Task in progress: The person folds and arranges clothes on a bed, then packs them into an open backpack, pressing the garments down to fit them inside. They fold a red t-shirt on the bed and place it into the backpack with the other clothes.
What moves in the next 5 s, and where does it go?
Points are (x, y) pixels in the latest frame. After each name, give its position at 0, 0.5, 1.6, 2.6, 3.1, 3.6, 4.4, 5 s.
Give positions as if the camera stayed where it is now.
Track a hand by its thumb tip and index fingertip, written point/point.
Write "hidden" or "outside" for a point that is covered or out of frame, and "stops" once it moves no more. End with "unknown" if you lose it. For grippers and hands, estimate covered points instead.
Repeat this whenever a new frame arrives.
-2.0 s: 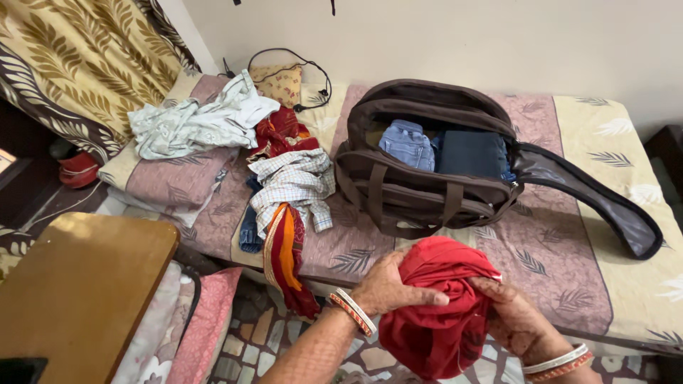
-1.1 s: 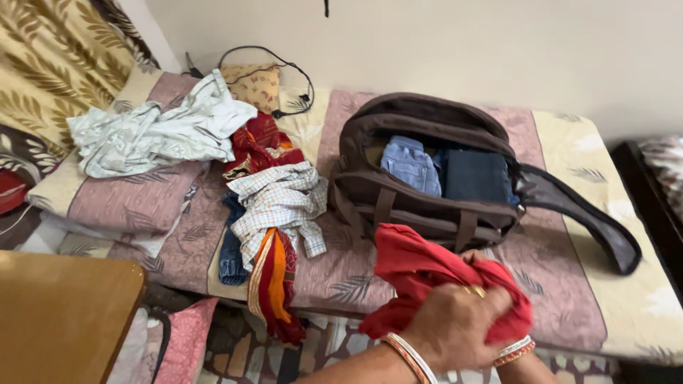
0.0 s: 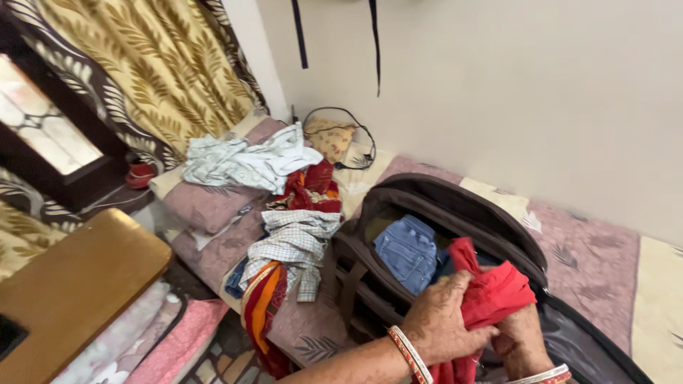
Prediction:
red long-sleeved t-shirt: (486, 301) (454, 289) (421, 284) (409, 256) (459, 247) (443, 289) (479, 290) (545, 298)
left hand: (492, 334)/(469, 282) (469, 299)/(472, 284) (370, 222)/(379, 220) (392, 252)/(400, 217) (360, 190)/(371, 192) (396, 277)/(381, 254) (344, 226)/(340, 228) (456, 275)/(448, 230)
right hand: (480, 281)/(479, 276) (456, 278)/(449, 271) (478, 281)/(467, 277) (449, 209)/(440, 211) (577, 201)/(597, 199) (400, 315)/(418, 313) (562, 263)/(560, 267) outside

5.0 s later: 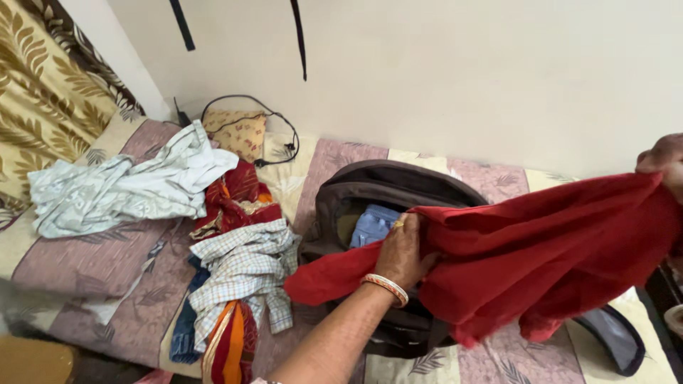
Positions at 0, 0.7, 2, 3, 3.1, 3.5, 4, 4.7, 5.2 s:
red long-sleeved t-shirt: (523, 256) (528, 248) (410, 306) (416, 300) (416, 301) (415, 297) (426, 291) (608, 208) outside
left hand: (438, 255)/(419, 215) (404, 192)/(397, 189) (353, 288)/(350, 280) (353, 269)/(350, 264) (354, 270)/(351, 265) (356, 267)/(354, 260) (398, 252)/(385, 230) (450, 132)/(445, 86) outside/(525, 367)
right hand: (643, 143)/(629, 151) (668, 150)/(655, 149) (457, 304)/(457, 293) (445, 324)/(443, 311) (446, 325)/(442, 311) (445, 327)/(442, 311) (479, 278)/(477, 271) outside outside

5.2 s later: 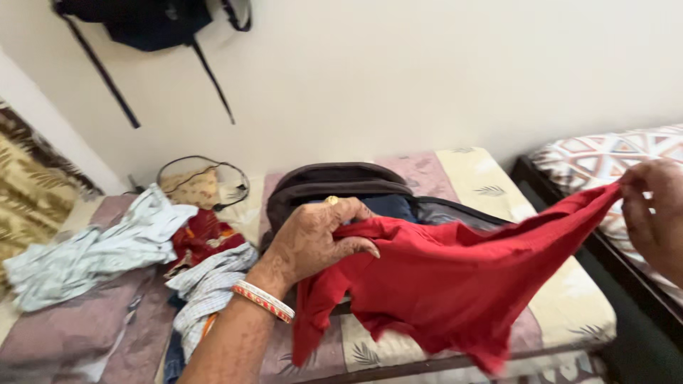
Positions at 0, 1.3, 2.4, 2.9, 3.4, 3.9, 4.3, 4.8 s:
red long-sleeved t-shirt: (454, 279) outside outside outside outside outside outside outside
left hand: (377, 249)/(364, 217) outside outside/(648, 299) outside/(678, 293) outside outside outside outside

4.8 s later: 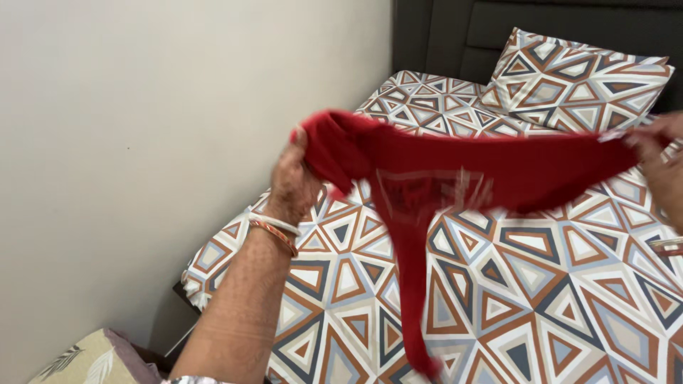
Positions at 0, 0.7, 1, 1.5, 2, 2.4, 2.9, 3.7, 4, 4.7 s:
red long-sleeved t-shirt: (454, 179) (436, 323) (445, 358) (442, 355) (456, 359) (460, 359) (449, 352) (453, 355) (448, 351) (444, 374)
left hand: (297, 132)/(325, 124) (340, 379)/(331, 383) outside (379, 362)/(368, 357) (418, 382)/(418, 361) (400, 321)/(408, 332) (370, 332)/(364, 325) outside/(389, 370) outside/(369, 372) (376, 318)/(363, 314)
right hand: (623, 148)/(629, 145) outside outside (442, 356)/(446, 347) (419, 343)/(422, 339) (426, 339)/(426, 337) (415, 376)/(406, 347) outside outside (512, 333)/(516, 320)

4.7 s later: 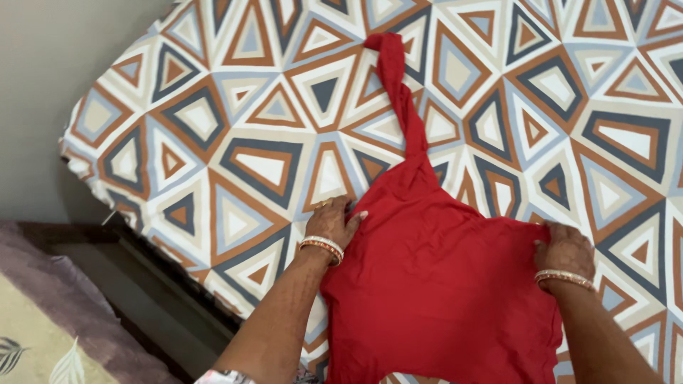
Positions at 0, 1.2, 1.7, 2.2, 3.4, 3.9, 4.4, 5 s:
red long-sleeved t-shirt: (440, 283) (445, 284) (447, 287) (435, 264) (450, 248) (465, 255) (455, 245) (454, 246)
left hand: (364, 214)/(347, 202) (432, 204)/(434, 200) (407, 233)/(419, 197) (361, 316)/(350, 270) (346, 300)/(319, 282) (369, 226)/(368, 220) (349, 283)/(334, 262) (330, 266)/(321, 259)
right hand: (536, 242)/(545, 225) (510, 245)/(522, 223) (560, 301)/(585, 296) (507, 366)/(527, 377) (503, 306)/(511, 302) (438, 291)/(438, 292) (531, 313)/(557, 295) (547, 320)/(561, 322)

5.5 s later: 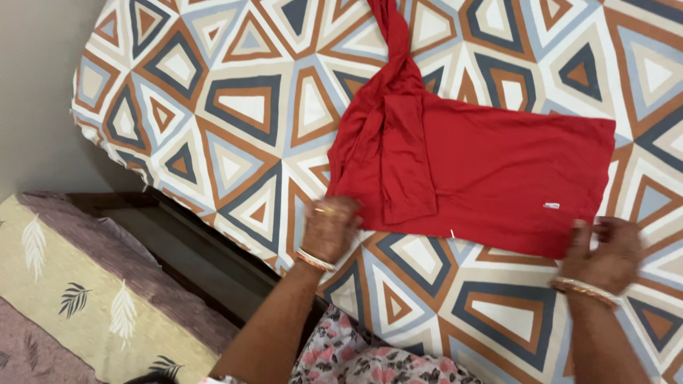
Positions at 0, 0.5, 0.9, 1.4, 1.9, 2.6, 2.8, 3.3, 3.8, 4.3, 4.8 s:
red long-sleeved t-shirt: (467, 169) (467, 172) (459, 155) (468, 171) (461, 175) (462, 181) (454, 183) (457, 204) (448, 202) (428, 197) (469, 207)
left hand: (354, 220)/(353, 207) (380, 221)/(375, 199) (399, 187)/(395, 177) (346, 183)/(360, 194) (350, 197)/(345, 201) (370, 158)/(355, 136) (365, 121)/(346, 98) (335, 164)/(342, 158) (360, 174)/(360, 164) (370, 179)/(378, 174) (371, 171)/(376, 169)
right hand: (568, 225)/(584, 228) (423, 204)/(442, 206) (564, 66)/(569, 72) (610, 198)/(617, 199) (572, 219)/(612, 204) (541, 179)/(544, 166) (567, 136)/(568, 120) (582, 211)/(585, 204) (482, 131)/(486, 122) (396, 69)/(407, 52) (448, 260)/(443, 242)

